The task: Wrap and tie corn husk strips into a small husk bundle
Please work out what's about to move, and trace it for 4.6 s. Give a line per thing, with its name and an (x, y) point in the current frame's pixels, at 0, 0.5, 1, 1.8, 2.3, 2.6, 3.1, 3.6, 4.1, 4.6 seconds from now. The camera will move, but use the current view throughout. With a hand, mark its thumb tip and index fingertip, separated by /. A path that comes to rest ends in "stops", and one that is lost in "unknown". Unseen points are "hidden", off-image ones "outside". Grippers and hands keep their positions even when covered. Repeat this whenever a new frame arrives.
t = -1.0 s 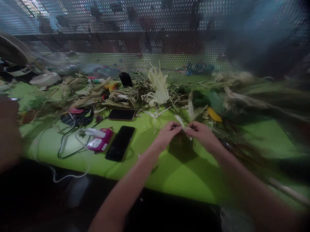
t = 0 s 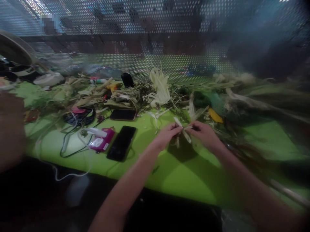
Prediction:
left hand: (183, 129)/(182, 130) (181, 128)/(179, 130) (183, 131)/(182, 129) (182, 128)/(182, 128) (180, 126)/(178, 125) (181, 125)/(178, 124) (184, 131)/(182, 128) (184, 130)/(180, 129) stops
right hand: (186, 130)/(187, 131) (186, 132)/(182, 130) (187, 128)/(189, 129) (191, 131)/(188, 130) (186, 133)/(182, 132) (183, 136)/(180, 136) (186, 130)/(188, 130) (187, 129)/(188, 123) (186, 131)/(185, 130) (185, 132)/(185, 132)

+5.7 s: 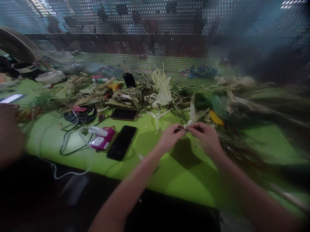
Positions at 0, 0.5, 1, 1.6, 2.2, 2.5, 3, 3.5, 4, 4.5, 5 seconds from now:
small pale corn husk bundle: (186, 128) (186, 129) (183, 133) (182, 134) (182, 136) (182, 136) (184, 129) (185, 127) (184, 126) (186, 129) (184, 123)
left hand: (186, 131)/(185, 132) (186, 132)/(184, 133) (186, 138)/(185, 129) (186, 142)/(187, 129) (184, 145)/(189, 129) (185, 144)/(189, 126) (184, 129)/(186, 128) (180, 129)/(181, 126) (180, 129)/(181, 126) (185, 131)/(185, 131) (182, 127)/(179, 126)
right hand: (187, 129)/(189, 129) (188, 130)/(189, 127) (186, 135)/(183, 134) (185, 138)/(185, 137) (182, 139)/(182, 135) (183, 138)/(184, 135) (187, 132)/(187, 127) (198, 125)/(197, 121) (188, 131)/(188, 129) (191, 127)/(192, 128) (191, 124)/(191, 128)

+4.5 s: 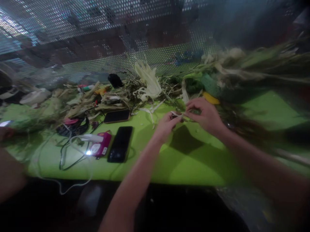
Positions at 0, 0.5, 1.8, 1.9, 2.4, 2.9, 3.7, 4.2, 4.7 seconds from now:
small pale corn husk bundle: (181, 115) (178, 110) (185, 111) (185, 112) (188, 112) (181, 112) (174, 114) (166, 111) (167, 113)
left hand: (180, 118)/(181, 118) (177, 114)/(174, 115) (184, 120)/(181, 114) (184, 120)/(181, 115) (179, 117)/(177, 113) (185, 117)/(181, 117) (174, 111)/(170, 113) (166, 108)/(161, 112) (165, 106)/(161, 111)
right hand: (185, 113)/(187, 113) (185, 109)/(186, 114) (188, 106)/(192, 108) (188, 107)/(191, 109) (189, 107)/(193, 109) (183, 114)/(184, 114) (177, 123)/(179, 122) (178, 125)/(177, 124) (177, 124)/(181, 122)

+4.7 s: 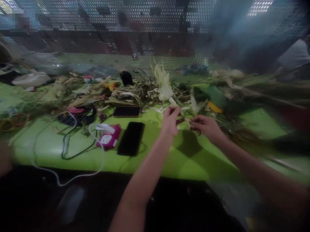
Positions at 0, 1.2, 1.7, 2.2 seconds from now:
small pale corn husk bundle: (181, 113) (187, 116) (186, 120) (183, 119)
left hand: (182, 106)/(176, 110) (191, 114)/(185, 114) (190, 118)/(184, 118) (188, 117)/(181, 118)
right hand: (190, 123)/(191, 123) (289, 155)/(305, 154) unknown

